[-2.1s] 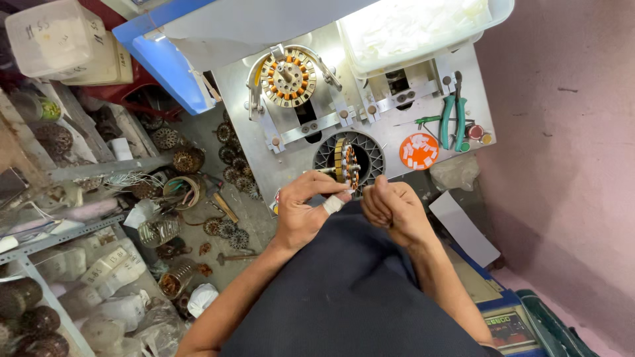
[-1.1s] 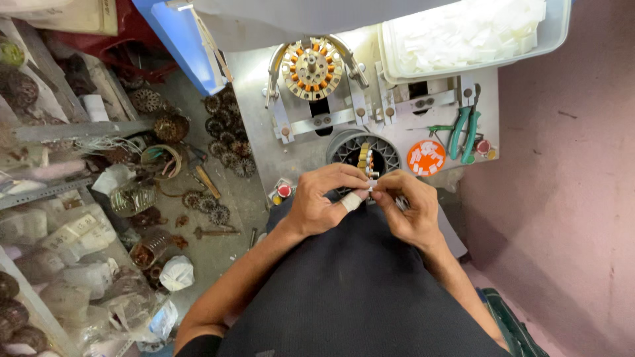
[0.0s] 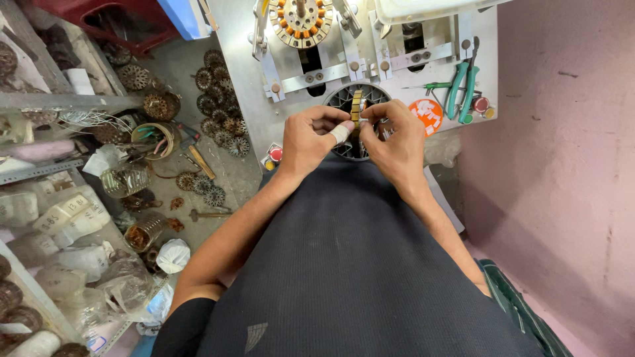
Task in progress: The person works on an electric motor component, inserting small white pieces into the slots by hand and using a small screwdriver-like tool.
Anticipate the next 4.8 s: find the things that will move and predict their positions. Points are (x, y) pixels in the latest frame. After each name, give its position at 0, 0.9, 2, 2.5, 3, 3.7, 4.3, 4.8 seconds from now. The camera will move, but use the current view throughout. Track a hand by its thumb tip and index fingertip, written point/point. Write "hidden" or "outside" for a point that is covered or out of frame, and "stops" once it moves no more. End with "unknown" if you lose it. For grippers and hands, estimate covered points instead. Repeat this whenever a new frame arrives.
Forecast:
small white insulation piece: hidden hidden (364, 127) (359, 136) (363, 111) hidden hidden hidden
left hand: (349, 124)/(347, 118) (345, 124)/(347, 118) (356, 131)/(356, 123) (351, 140)/(351, 136) (366, 162)/(356, 84) (362, 153)/(355, 105) (361, 146)/(359, 136) (357, 142)/(354, 127)
right hand: (366, 120)/(367, 113) (363, 124)/(366, 118) (374, 126)/(376, 118) (364, 139)/(369, 134) (370, 117)/(371, 104) (366, 133)/(370, 125) (370, 143)/(375, 136) (370, 132)/(370, 118)

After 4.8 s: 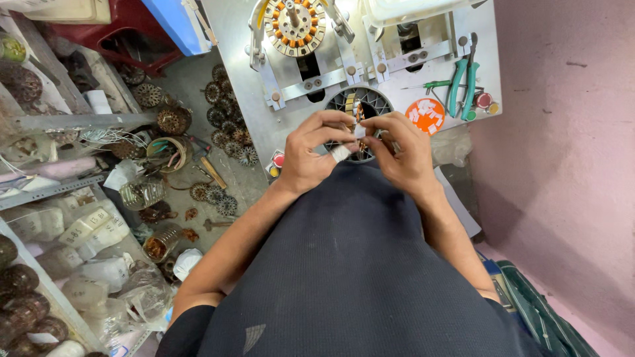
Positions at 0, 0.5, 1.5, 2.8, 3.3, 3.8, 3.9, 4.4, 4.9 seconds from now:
small white insulation piece: hidden hidden hidden (354, 140) (357, 112) hidden hidden hidden hidden
left hand: (354, 147)/(351, 133) (341, 133)/(340, 124) (366, 146)/(369, 131) (347, 143)/(347, 138) (365, 155)/(351, 84) (363, 154)/(351, 91) (358, 155)/(352, 94) (339, 128)/(341, 120) (338, 128)/(337, 119)
right hand: (367, 137)/(366, 123) (354, 129)/(353, 119) (405, 96)/(362, 92) (361, 139)/(364, 135) (363, 114)/(362, 103) (358, 120)/(356, 114) (357, 119)/(358, 113) (358, 126)/(362, 119) (365, 110)/(366, 104)

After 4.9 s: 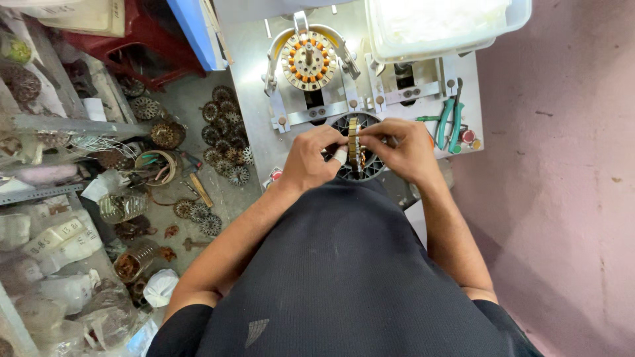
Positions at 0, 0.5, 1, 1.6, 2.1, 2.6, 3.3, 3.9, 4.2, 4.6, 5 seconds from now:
copper-wound stator with white slot inserts: (355, 145) (335, 151) stops
left hand: (343, 150)/(343, 143) (267, 64)/(253, 51) (237, 6)/(255, 11) (286, 59)/(281, 23) (275, 42)/(270, 30) (271, 45)/(278, 34) (263, 66)/(270, 42) (273, 69)/(281, 54) (269, 61)/(279, 48) (268, 67)/(278, 42) (269, 64)/(275, 42)
right hand: (369, 136)/(370, 131) outside (429, 41)/(429, 85) (317, 45)/(299, 43) (291, 53)/(297, 43) (286, 43)/(284, 25) (270, 54)/(285, 27) (272, 38)/(272, 11) (274, 42)/(275, 23) (284, 57)/(291, 43) (279, 51)/(301, 48)

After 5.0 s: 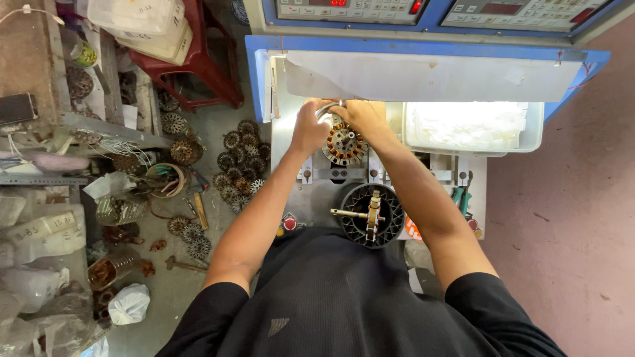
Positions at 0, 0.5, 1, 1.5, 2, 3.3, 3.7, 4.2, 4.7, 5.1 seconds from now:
copper-wound stator with white slot inserts: (373, 215) (373, 215) (373, 215) (386, 200) (381, 194) (372, 207) stops
thin metal hex key: (424, 183) (424, 183) (424, 183) (424, 183) (424, 183) (424, 183) (414, 183) (402, 182) (371, 159) (368, 158)
left hand: (323, 120)/(332, 103) (331, 141)/(340, 131) (349, 174)/(357, 144) (373, 219)/(378, 207) (367, 213)/(379, 213) (332, 175)/(331, 168) (350, 168)/(351, 163) (372, 164)/(373, 163) (359, 149)/(360, 144) (354, 146)/(352, 141)
right hand: (329, 109)/(348, 110) (364, 121)/(344, 114) (379, 185)/(374, 173) (408, 212)/(400, 210) (400, 219)/(393, 215) (434, 203)/(437, 200) (401, 196)/(408, 195) (412, 190)/(415, 189) (383, 171)/(379, 163) (375, 163)/(374, 168)

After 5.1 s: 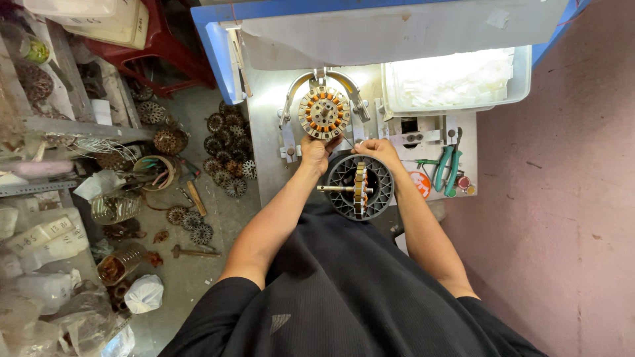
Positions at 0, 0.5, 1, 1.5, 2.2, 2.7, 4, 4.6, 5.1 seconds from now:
copper-wound stator on shaft: (323, 113) (323, 113) (323, 113) (334, 124) (294, 208) (220, 302) (324, 221) (339, 190) (350, 172)
thin metal hex key: (347, 142) (344, 134) hidden hidden hidden hidden (161, 244) hidden hidden
left hand: (331, 132)/(329, 126) (326, 130)/(325, 121) (320, 149)/(311, 145) (334, 114)/(328, 118) (261, 198)/(276, 198) (209, 300)/(216, 291) (224, 273)/(222, 267) (272, 291)/(273, 286) (263, 277)/(263, 273)
right hand: (356, 147)/(356, 152) (353, 140)/(354, 147) (384, 179)/(388, 177) (386, 181)/(395, 172) (374, 216)/(375, 209) (237, 318)/(237, 301) (324, 224)/(328, 222) (335, 194)/(337, 198) (317, 196)/(333, 195)

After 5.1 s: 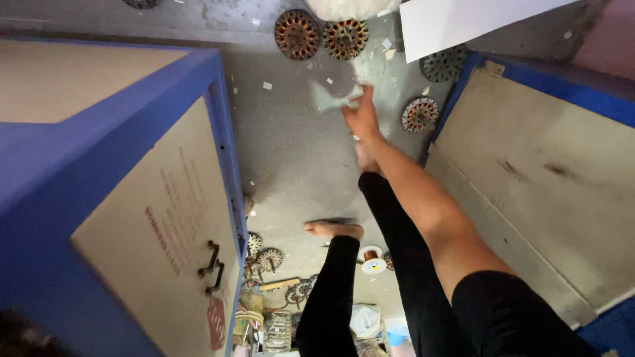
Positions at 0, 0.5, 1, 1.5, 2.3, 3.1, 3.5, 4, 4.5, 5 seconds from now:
unwound stator core on shaft: hidden hidden hidden hidden (244, 145) (23, 249) (114, 141) (179, 118) (179, 133) (172, 126)
left hand: (338, 249)/(336, 244) (231, 218)/(231, 218) (334, 228)/(333, 219) (346, 270)/(311, 231) (361, 237)/(328, 223) (51, 275)/(47, 251) (127, 152)/(138, 146) (178, 131)/(179, 128) (206, 135)/(238, 130) (161, 139)/(171, 138)
right hand: (343, 106)/(360, 83) (326, 112)/(333, 100) (354, 183)/(359, 178) (316, 128)/(318, 104) (274, 161)/(282, 170) (67, 302)/(112, 286) (117, 141)/(141, 143) (136, 163)/(166, 152) (173, 133)/(190, 128) (167, 102)/(194, 104)

